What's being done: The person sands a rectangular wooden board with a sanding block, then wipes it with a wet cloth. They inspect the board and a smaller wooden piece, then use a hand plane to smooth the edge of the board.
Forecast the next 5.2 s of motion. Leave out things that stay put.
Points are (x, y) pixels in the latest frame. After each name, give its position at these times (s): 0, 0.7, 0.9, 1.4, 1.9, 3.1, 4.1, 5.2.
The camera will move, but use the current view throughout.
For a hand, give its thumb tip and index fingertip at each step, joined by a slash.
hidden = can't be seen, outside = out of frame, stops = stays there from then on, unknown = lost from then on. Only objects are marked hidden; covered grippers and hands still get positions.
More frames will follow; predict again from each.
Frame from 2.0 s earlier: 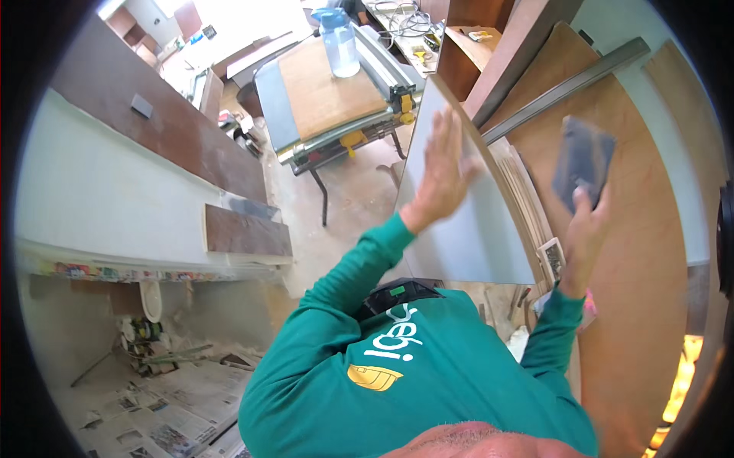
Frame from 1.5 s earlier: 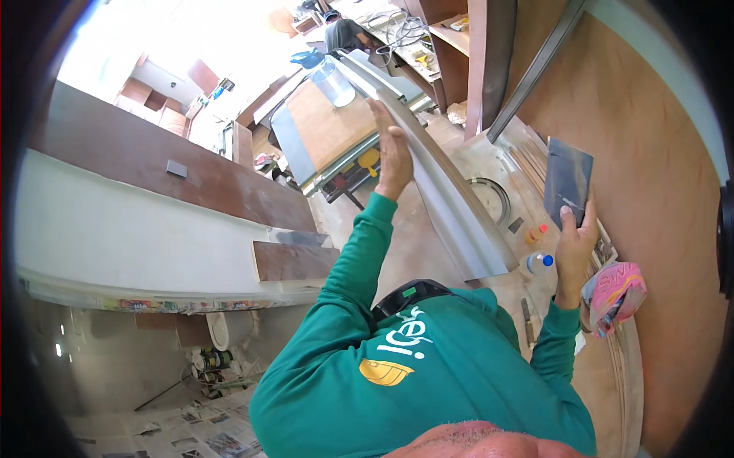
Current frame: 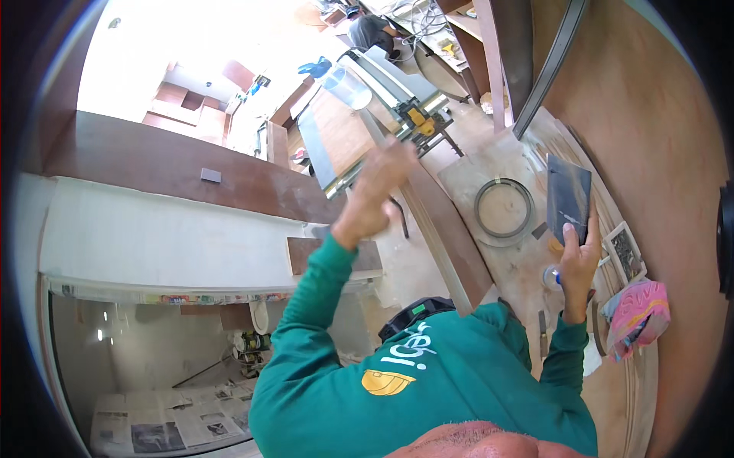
rectangular wooden board, brown and white faces: (436, 229) (435, 221) (446, 210) (435, 227) (441, 229) (442, 229) (436, 215) (426, 208)
dark gray sandpaper sanding block: (569, 199) (576, 223) (583, 221) (604, 223) (606, 246) (530, 206) (449, 221) (453, 224)
left hand: (404, 214)/(413, 158) (350, 144)/(358, 119) (451, 330)/(466, 273) (385, 205)/(393, 178) (381, 182)/(394, 148) (380, 241)/(397, 213) (372, 108)/(381, 103) (368, 112)/(379, 112)
right hand: (572, 226)/(586, 193) (580, 247)/(594, 219) (586, 246)/(600, 220) (603, 248)/(620, 226) (603, 268)/(624, 248) (549, 216)/(550, 202) (470, 272)/(442, 216) (481, 255)/(434, 229)

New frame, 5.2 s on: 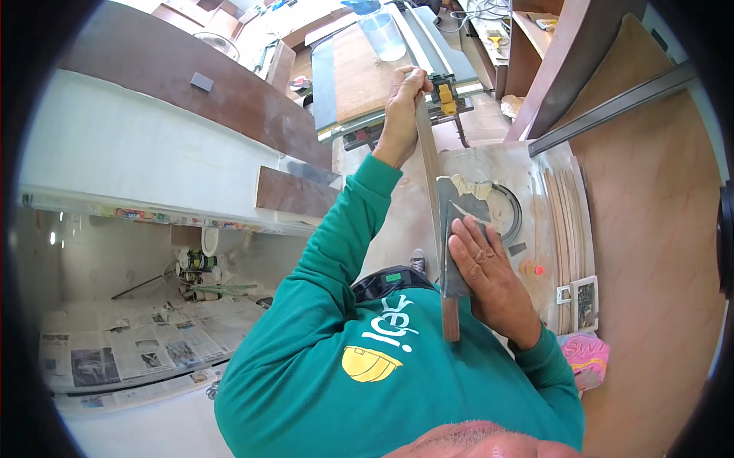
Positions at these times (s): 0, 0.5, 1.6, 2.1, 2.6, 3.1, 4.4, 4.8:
rectangular wooden board, brown and white faces: (434, 195) (432, 198) (407, 239) (414, 235) (413, 236) (412, 189) (460, 214) (444, 226)
dark gray sandpaper sanding block: (463, 229) (450, 226) (410, 199) (410, 167) (404, 144) (433, 259) (571, 214) (558, 251)
left hand: (414, 71)/(425, 76) (409, 71)/(421, 75) (383, 74)/(399, 76) (379, 74)/(400, 77) (376, 76)/(396, 78) (382, 75)/(402, 75) (425, 330)/(457, 300) (404, 159)/(423, 131)
right hand: (476, 267)/(446, 229) (469, 255)/(436, 215) (438, 243)/(403, 209) (439, 218)/(403, 172) (433, 197)/(398, 147) (446, 294)/(417, 265) (571, 236)/(578, 212) (570, 266)/(578, 247)

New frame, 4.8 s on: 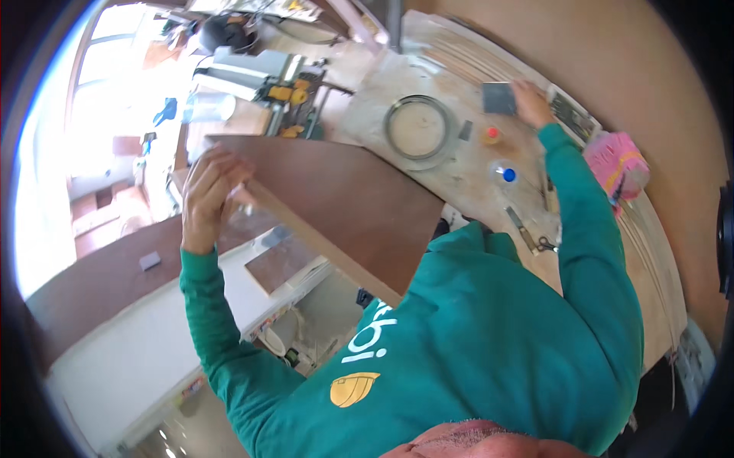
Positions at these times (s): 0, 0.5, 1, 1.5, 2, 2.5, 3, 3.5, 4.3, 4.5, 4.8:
rectangular wooden board, brown and white faces: (344, 206) (303, 204) (330, 229) (297, 224) (336, 233) (334, 212) (328, 220) (327, 230) (322, 234) (309, 219) (300, 215)
left hand: (261, 201)/(250, 170) (180, 155)/(177, 131) (201, 165)/(205, 146) (206, 165)/(208, 148) (209, 189)/(209, 173) (262, 245)/(223, 242) (196, 177)/(176, 188) (246, 241)/(215, 242) (333, 344)/(303, 326) (370, 340)/(328, 304) (402, 343)/(399, 286)
right hand: (521, 100)/(511, 78) (419, 331)/(349, 259) (239, 181)/(227, 156) (294, 336)/(255, 266) (380, 361)/(336, 320) (361, 285)/(322, 271) (360, 295)/(323, 282) (358, 295)/(321, 281) (372, 279)/(334, 256) (381, 266)/(344, 238) (395, 256)/(365, 232)

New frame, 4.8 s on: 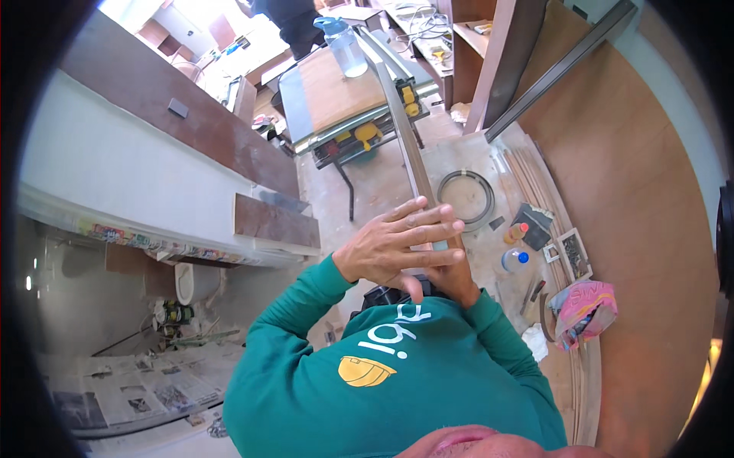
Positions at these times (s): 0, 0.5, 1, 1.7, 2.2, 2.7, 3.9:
rectangular wooden board, brown and white faces: (413, 155) (437, 174) (447, 190) (456, 187) (456, 190) (463, 180) (473, 199)
left hand: (416, 306)/(455, 248) (385, 82)/(382, 65) (389, 61)/(413, 64) (418, 109)/(416, 98) (424, 141)/(422, 137) (390, 68)/(415, 79) (421, 92)/(406, 75)
right hand: (423, 252)/(432, 209) (438, 241)/(452, 218) (464, 247)/(488, 232) (486, 238)/(506, 225) (484, 241)/(503, 228) (485, 228)/(499, 228) (515, 155)/(524, 158)

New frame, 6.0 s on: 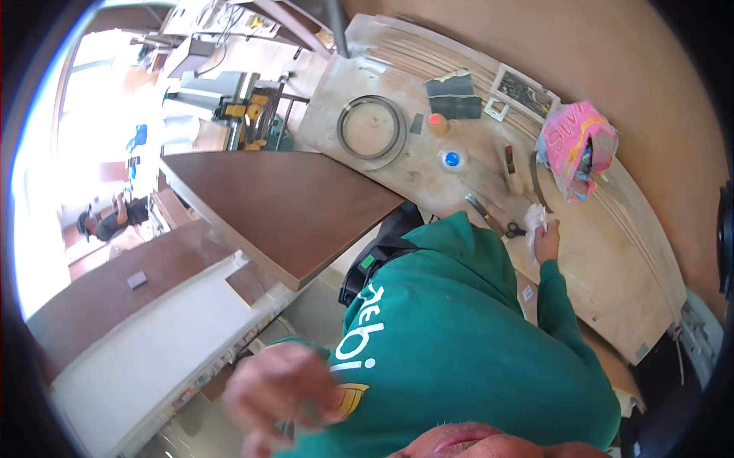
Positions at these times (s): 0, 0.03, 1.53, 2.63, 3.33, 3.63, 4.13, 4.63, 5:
white cloth: (536, 223) (529, 226) (538, 206) (530, 194) (505, 209) (503, 209) (500, 207) (491, 198) (504, 200)
clear plastic bottle with blue cap: (453, 160) (453, 160) (500, 204) (473, 196) (472, 186) (471, 185) (469, 191) (464, 172) (428, 160)
left hand: outside/(286, 439) (291, 457)/(325, 418) (489, 218)/(475, 151) (475, 202)/(480, 155) (463, 192)/(480, 159) (459, 191)/(477, 157) (458, 189)/(473, 158) (466, 188)/(454, 150) (455, 175)/(433, 148)
right hand: (541, 222)/(546, 216) (540, 220)/(546, 214) (562, 174)/(546, 154) (548, 172)/(534, 167) (529, 174)/(516, 169) (525, 173)/(512, 170) (525, 173)/(512, 169) (507, 163)/(493, 160) (528, 168)/(514, 165)

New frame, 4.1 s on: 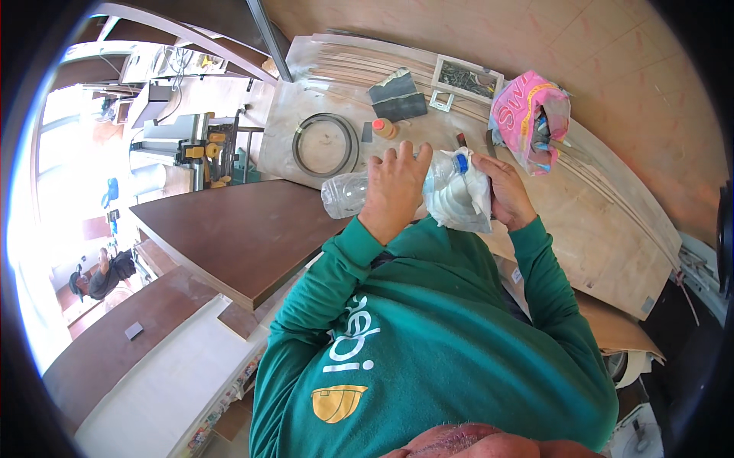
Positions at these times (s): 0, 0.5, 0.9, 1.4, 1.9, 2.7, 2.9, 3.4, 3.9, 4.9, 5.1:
rectangular wooden board, brown and white faces: (239, 235) (239, 235) (239, 235) (239, 235) (239, 235) (217, 217) (232, 217) (229, 217) (238, 230) (241, 199) (253, 210)
white cloth: (460, 195) (448, 188) (463, 187) (428, 144) (230, 216) (210, 264) (185, 255) (216, 257) (278, 272) (243, 252) (199, 201)
clear plastic bottle with blue cap: (392, 185) (385, 168) (362, 163) (359, 181) (356, 189) (356, 189) (356, 189) hidden hidden hidden hidden
left hand: (412, 186)/(421, 152) (424, 183)/(404, 149) (414, 172)/(387, 151) (419, 180)/(381, 159) (340, 227)/(337, 219) (131, 192)/(156, 161) (131, 189)/(156, 159) (133, 179)/(156, 155) (137, 185)/(153, 166) (141, 176)/(167, 150) (143, 175)/(169, 148)
right hand: (477, 156)/(464, 155) (457, 150)/(444, 150) (481, 151)/(467, 151) (451, 105)/(436, 98) (220, 192)/(213, 176) (243, 280)/(217, 281) (203, 263)/(175, 249) (225, 269)/(220, 258) (281, 275)/(267, 258) (224, 232)/(216, 214) (159, 189)/(161, 173)

